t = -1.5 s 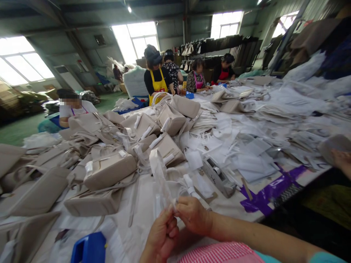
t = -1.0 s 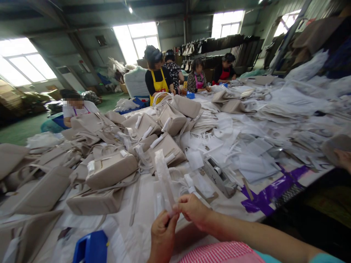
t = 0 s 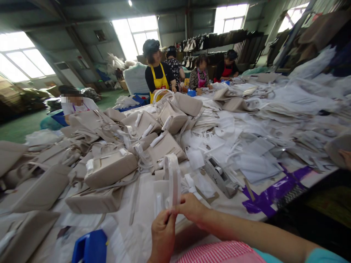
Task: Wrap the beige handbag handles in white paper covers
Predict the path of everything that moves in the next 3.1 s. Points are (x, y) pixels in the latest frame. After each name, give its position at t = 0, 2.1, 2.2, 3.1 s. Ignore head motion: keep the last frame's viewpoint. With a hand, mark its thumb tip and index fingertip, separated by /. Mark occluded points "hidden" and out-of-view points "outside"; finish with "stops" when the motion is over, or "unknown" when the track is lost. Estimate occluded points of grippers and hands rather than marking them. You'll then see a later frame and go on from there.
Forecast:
white paper strap cover: (173, 183) (166, 194) (166, 194) (169, 193)
left hand: (177, 212)/(177, 218) (175, 208)/(176, 210) (166, 202)/(170, 209) (173, 204)/(173, 215)
right hand: (170, 212)/(174, 212) (173, 208)/(179, 210) (174, 210)/(180, 212) (173, 206)/(179, 207)

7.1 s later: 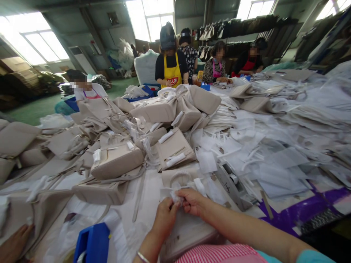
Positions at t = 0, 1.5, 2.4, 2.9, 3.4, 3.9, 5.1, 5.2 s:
white paper strap cover: (176, 197) (181, 203) (177, 199) (175, 198) (177, 199) (181, 202) (165, 210) (163, 210)
left hand: (177, 203)/(177, 209) (175, 211)/(175, 216) (176, 203)/(174, 201) (176, 199)/(178, 204) (177, 205)/(177, 208) (180, 207)/(181, 214) unknown
right hand: (176, 193)/(179, 196) (176, 189)/(180, 192) (174, 198)/(175, 200) (177, 199)/(176, 202) (178, 195)/(182, 198) (185, 198)/(186, 197) (206, 193)/(204, 190) (205, 191)/(204, 191)

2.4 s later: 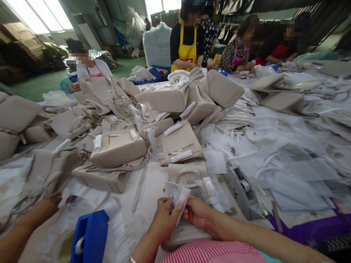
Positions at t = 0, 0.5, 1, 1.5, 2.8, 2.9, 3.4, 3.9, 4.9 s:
white paper strap cover: (180, 201) (179, 200) (180, 201) (185, 206) (166, 212) (165, 212) (164, 221) stops
left hand: (179, 206)/(177, 202) (180, 203)/(182, 208) (180, 209)/(179, 211) (184, 213)/(184, 219) unknown
right hand: (178, 200)/(179, 202) (181, 203)/(179, 204) (183, 198)/(187, 201) (190, 204)/(192, 203) (211, 196)/(209, 192) (210, 194)/(210, 193) (205, 207)/(205, 206) (186, 221)/(184, 227) (171, 235)/(164, 229)

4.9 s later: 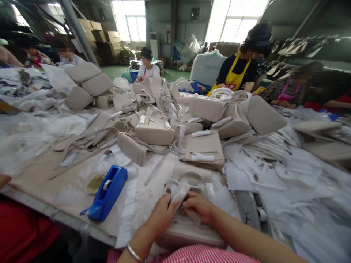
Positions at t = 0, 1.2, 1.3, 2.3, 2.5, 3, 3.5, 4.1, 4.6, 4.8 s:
white paper strap cover: (179, 194) (180, 196) (180, 196) (171, 197) (170, 203) (174, 199) (173, 205) (174, 199) stops
left hand: (178, 199)/(177, 206) (180, 201)/(179, 206) (180, 202)/(180, 204) (180, 205)/(178, 208) (179, 205)/(179, 210) (175, 199)/(174, 212) (178, 208)/(180, 210) (180, 204)/(178, 214) stops
right hand: (183, 205)/(177, 199) (183, 196)/(183, 199) (182, 195)/(182, 199) (172, 200)/(174, 201) (168, 201)/(172, 203) (194, 211)/(183, 209) (171, 201)/(172, 206) (175, 196)/(169, 197) (175, 197)/(174, 201) (174, 197)/(176, 199)

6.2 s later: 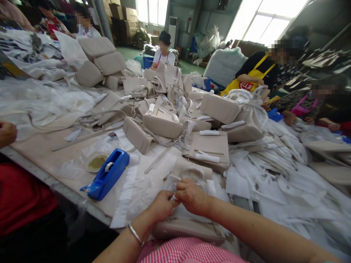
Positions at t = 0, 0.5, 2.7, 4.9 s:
white paper strap cover: (173, 199) (175, 202) (187, 195) (183, 195)
left hand: (182, 198)/(180, 205) (182, 199)/(180, 205) (186, 201)/(184, 196) (181, 200)/(180, 201)
right hand: (176, 199)/(178, 201) (180, 201)/(176, 196) outside unknown

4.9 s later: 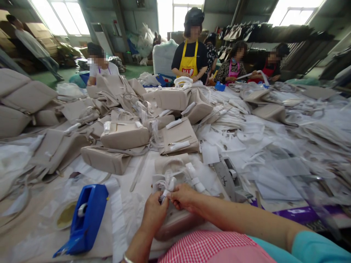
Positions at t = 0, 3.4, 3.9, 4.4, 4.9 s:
beige handbag: (178, 206) (136, 180) (168, 199) (176, 201) (175, 200)
white paper strap cover: (167, 191) (155, 193) hidden hidden hidden
left hand: (166, 196)/(167, 198) (147, 197)/(146, 201) (147, 189)/(144, 189) (156, 199)/(152, 195) (161, 177)/(156, 179)

